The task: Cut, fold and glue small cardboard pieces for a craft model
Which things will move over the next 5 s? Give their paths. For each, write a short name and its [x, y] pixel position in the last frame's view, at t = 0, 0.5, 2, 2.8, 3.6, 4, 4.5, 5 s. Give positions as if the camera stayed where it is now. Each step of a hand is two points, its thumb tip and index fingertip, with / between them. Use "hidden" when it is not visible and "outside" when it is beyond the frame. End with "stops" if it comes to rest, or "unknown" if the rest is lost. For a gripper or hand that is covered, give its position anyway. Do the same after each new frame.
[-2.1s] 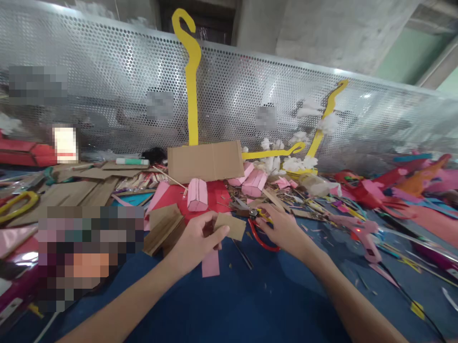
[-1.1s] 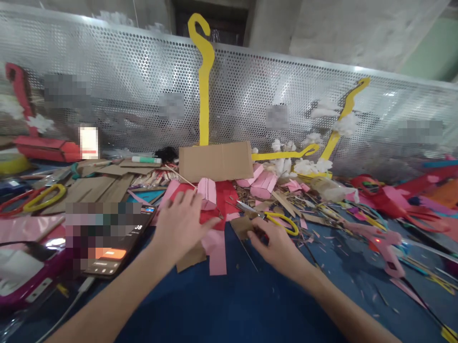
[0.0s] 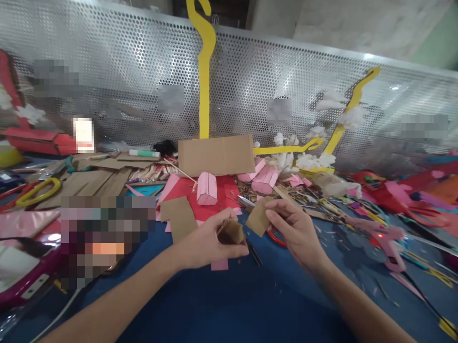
small rectangular cardboard piece: [260, 217] [245, 235] [241, 241] [272, 203] [249, 239] [252, 237] [252, 229] [250, 228]
left hand: [249, 252]/[236, 235] [230, 235]/[240, 221] [233, 239]/[244, 234] [244, 233]/[244, 206] [234, 237]/[250, 220] [233, 243]/[246, 239] [232, 236]/[244, 229] [235, 237]/[241, 232]
right hand: [267, 210]/[266, 205] [253, 230]/[251, 232] [250, 229]/[247, 235] [280, 217]/[277, 198] [266, 241]/[260, 225] [270, 238]/[262, 221] [270, 234]/[264, 215] [267, 235]/[261, 214]

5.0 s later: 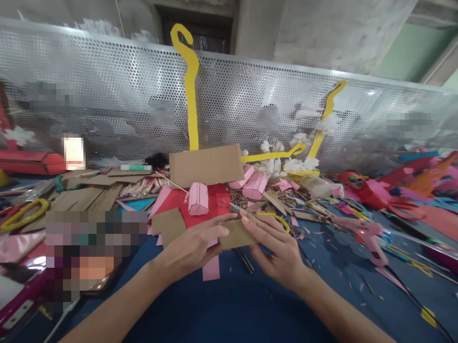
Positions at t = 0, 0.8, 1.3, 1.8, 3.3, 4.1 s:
small rectangular cardboard piece: [237, 234] [238, 230] [241, 231] [257, 224] [244, 232] [243, 232]
left hand: [224, 245]/[229, 239] [220, 239]/[230, 231] [219, 237]/[231, 232] [223, 237]/[229, 216] [219, 238]/[233, 232] [217, 239]/[232, 234]
right hand: [253, 240]/[243, 220] [253, 237]/[244, 216] [258, 224]/[252, 208] [261, 216]/[265, 229] [251, 224]/[253, 237] [252, 223]/[249, 229]

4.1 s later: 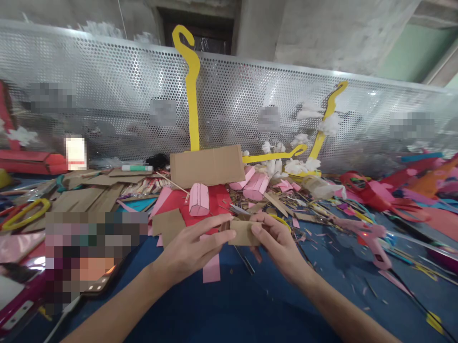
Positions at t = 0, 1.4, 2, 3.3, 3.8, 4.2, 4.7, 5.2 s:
black pen: [245, 259] hidden [269, 220] [269, 220] [259, 223] [256, 229] stops
left hand: [218, 240]/[233, 235] [212, 239]/[231, 235] [220, 239]/[231, 222] [212, 241]/[231, 235] [215, 240]/[234, 236] [218, 244]/[236, 241] [219, 246]/[234, 242] [221, 247]/[234, 245]
right hand: [253, 224]/[250, 231] [258, 232]/[251, 232] [249, 228]/[260, 240] [248, 229]/[260, 242] [268, 225]/[264, 226] [261, 229]/[259, 231] stops

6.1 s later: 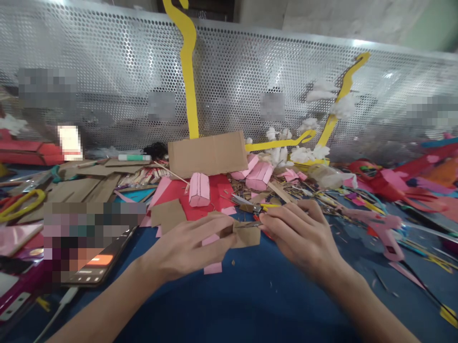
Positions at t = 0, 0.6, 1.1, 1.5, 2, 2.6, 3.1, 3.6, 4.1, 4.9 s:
black pen: [256, 224] [255, 224] [257, 223] [258, 223] [271, 210] [277, 212] [281, 213] stops
left hand: [222, 242]/[234, 240] [223, 244]/[235, 240] [227, 239]/[236, 241] [227, 241]/[236, 240] [222, 240]/[235, 240] [220, 236]/[232, 230] [220, 235]/[226, 225] [221, 234]/[223, 233] [220, 233]/[225, 227] [220, 235]/[223, 228]
right hand: [265, 221]/[263, 224] [265, 220]/[263, 224] [270, 218]/[263, 222] [270, 217]/[265, 222] [276, 211]/[270, 216] [253, 223]/[264, 236] [259, 218]/[265, 233] stops

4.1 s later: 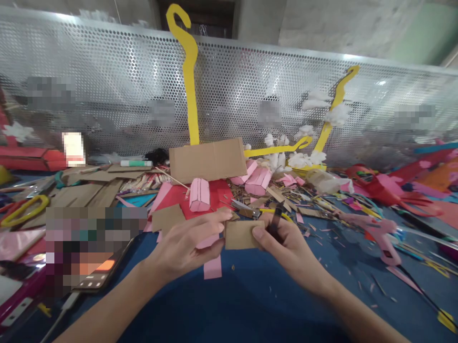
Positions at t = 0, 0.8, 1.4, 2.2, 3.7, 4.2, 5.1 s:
small rectangular cardboard piece: [243, 234] [244, 232] [244, 232] [251, 222] [247, 237] stops
black pen: [276, 222] [276, 219] [275, 219] [275, 208] [276, 219] [278, 217] [275, 219]
left hand: [220, 238]/[225, 231] [220, 239]/[223, 232] [218, 237]/[230, 232] [223, 240]/[230, 216] [224, 245]/[227, 232] [224, 246]/[228, 226] [221, 241]/[233, 234]
right hand: [253, 226]/[263, 240] [256, 224]/[266, 239] [255, 223]/[264, 239] [259, 212]/[269, 229] [253, 222]/[259, 240] [256, 219]/[260, 234] [252, 222]/[258, 239]

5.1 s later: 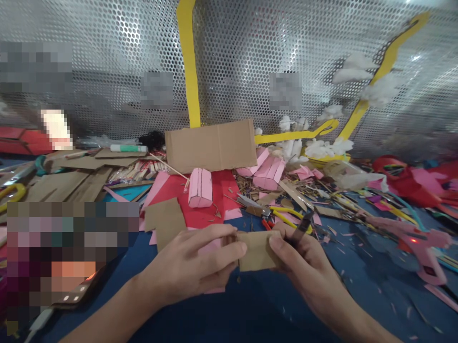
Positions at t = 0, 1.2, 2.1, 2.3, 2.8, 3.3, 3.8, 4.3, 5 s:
small rectangular cardboard piece: [259, 251] [254, 238] [262, 265] [263, 270] [262, 268] [262, 264] [254, 234] [254, 233] [257, 237]
black pen: [299, 232] [340, 273] [303, 245] [305, 252] [303, 249] [302, 246] [317, 250] [318, 257] [298, 230]
left hand: [225, 255]/[241, 250] [226, 251]/[237, 240] [220, 263]/[240, 267] [220, 261]/[241, 266] [221, 262]/[243, 268] [222, 262]/[243, 268] [224, 243]/[236, 237] [223, 241]/[239, 235] [225, 244]/[240, 241]
right hand: [267, 235]/[273, 254] [295, 249]/[295, 248] [270, 257]/[287, 279] [270, 261]/[287, 283] [270, 258]/[286, 281] [270, 254]/[283, 277] [296, 244]/[286, 248] [297, 252]/[294, 256] [274, 235]/[280, 249]

